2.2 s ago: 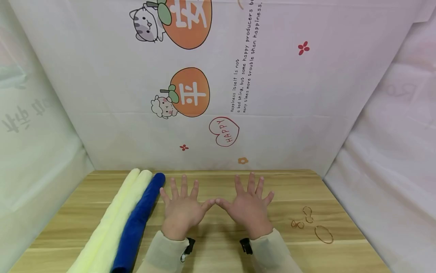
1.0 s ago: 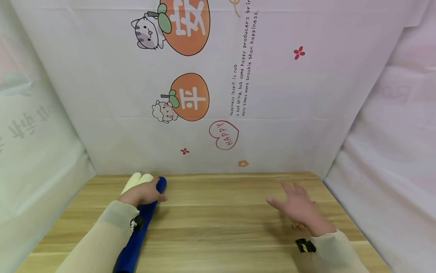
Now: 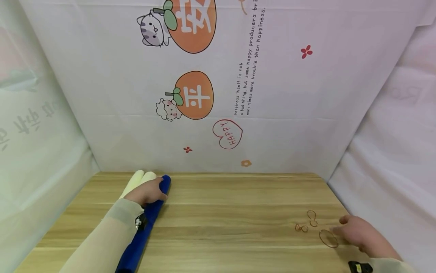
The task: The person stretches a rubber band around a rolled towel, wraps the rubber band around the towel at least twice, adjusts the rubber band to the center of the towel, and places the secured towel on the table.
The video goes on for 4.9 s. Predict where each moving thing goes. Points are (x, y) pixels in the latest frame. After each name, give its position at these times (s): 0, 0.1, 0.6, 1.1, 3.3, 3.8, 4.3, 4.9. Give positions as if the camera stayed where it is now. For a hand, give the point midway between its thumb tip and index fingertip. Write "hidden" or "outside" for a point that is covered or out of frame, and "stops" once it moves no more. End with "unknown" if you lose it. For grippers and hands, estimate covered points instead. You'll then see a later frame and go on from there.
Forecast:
rolled blue towel: (146, 223) (146, 223) (151, 222) (154, 223) (172, 218) (168, 219) stops
brown rubber band: (328, 239) (328, 239) (328, 239) (328, 239) hidden (308, 201) (295, 179) (294, 175)
left hand: (169, 188) (169, 189) (174, 190) (176, 192) (214, 203) stops
right hand: (339, 224) (339, 226) (337, 232) (332, 232) unknown

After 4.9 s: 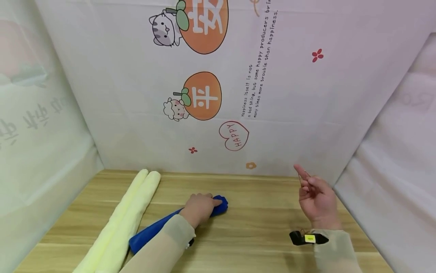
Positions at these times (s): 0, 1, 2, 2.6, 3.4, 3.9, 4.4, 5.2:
rolled blue towel: (174, 221) (187, 221) (184, 219) (184, 223) (190, 220) (195, 222) stops
brown rubber band: (302, 179) (272, 189) (257, 198) (259, 202) (250, 202) (235, 208) (232, 208) (232, 213)
left hand: (219, 206) (229, 207) (222, 204) (225, 207) (227, 207) (232, 213) (236, 209) (237, 212)
right hand: (315, 182) (269, 185) (249, 193) (247, 196) (241, 200) (234, 210) stops

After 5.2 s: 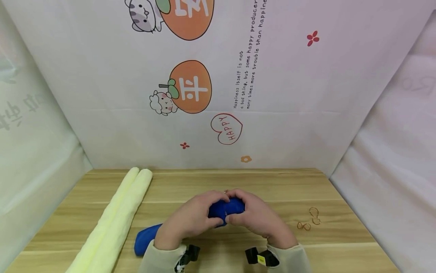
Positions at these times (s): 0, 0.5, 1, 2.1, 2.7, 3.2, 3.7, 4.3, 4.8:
rolled blue towel: (189, 223) (188, 219) (190, 207) (191, 208) (195, 203) (198, 202) (196, 201) (196, 208) (197, 208)
brown rubber band: (225, 212) (226, 218) (222, 200) (208, 202) (218, 194) (220, 186) (235, 191) (227, 204) (223, 206)
left hand: (231, 211) (223, 202) (206, 185) (205, 181) (201, 175) (203, 174) (218, 191) (226, 203) (231, 206)
right hand: (227, 210) (228, 205) (231, 215) (209, 232) (216, 202) (235, 181) (236, 186) (227, 204) (225, 210)

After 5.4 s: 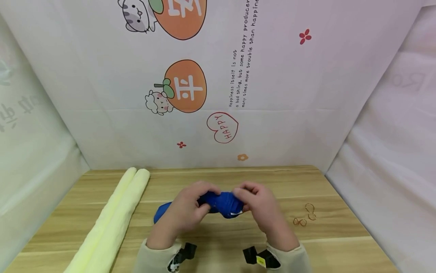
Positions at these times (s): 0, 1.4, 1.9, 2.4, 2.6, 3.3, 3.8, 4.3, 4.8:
rolled blue towel: (199, 202) (230, 177) (217, 202) (216, 208) stops
brown rubber band: (214, 206) (217, 184) (212, 194) (211, 201) (211, 202) (209, 203) (210, 203) (212, 203) (214, 203)
left hand: (220, 199) (216, 183) (212, 184) (214, 195) (214, 194) (210, 191) (209, 191) (205, 194) (197, 191)
right hand: (236, 192) (226, 187) (223, 191) (217, 199) (218, 200) (216, 200) (221, 200) (225, 198) (228, 201)

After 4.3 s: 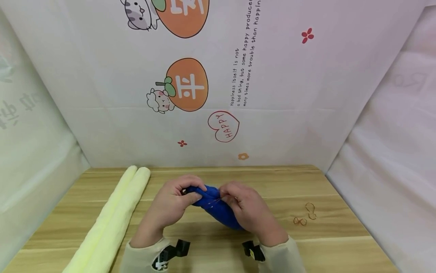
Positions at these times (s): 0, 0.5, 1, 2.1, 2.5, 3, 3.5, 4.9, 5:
rolled blue towel: (218, 208) (216, 208) (218, 209) (210, 215) (216, 212) (217, 211) (224, 201) (220, 217) (218, 217)
brown rubber band: (213, 202) (215, 202) (218, 203) (209, 214) (217, 206) hidden hidden (217, 207) (216, 207)
left hand: (207, 192) (198, 189) (209, 189) (188, 180) (189, 180) (199, 190) (210, 186) (209, 198) (205, 194)
right hand: (226, 197) (229, 199) (227, 200) (222, 222) (229, 213) (218, 201) (221, 196) (224, 208) (225, 207)

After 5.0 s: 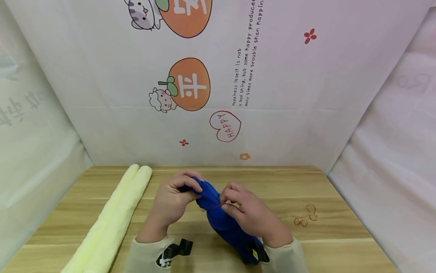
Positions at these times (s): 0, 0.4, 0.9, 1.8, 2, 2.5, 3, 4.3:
rolled blue towel: (219, 216) (215, 209) (213, 205) (215, 209) (214, 211) (210, 213) (209, 212) (218, 195)
brown rubber band: (217, 206) (217, 202) (215, 203) (210, 206) (210, 206) (206, 206) (207, 204) (218, 198)
left hand: (205, 193) (188, 178) (193, 172) (199, 194) (198, 189) (197, 186) (198, 182) (190, 167)
right hand: (225, 206) (234, 209) (216, 203) (221, 203) (218, 203) (215, 204) (217, 204) (220, 191)

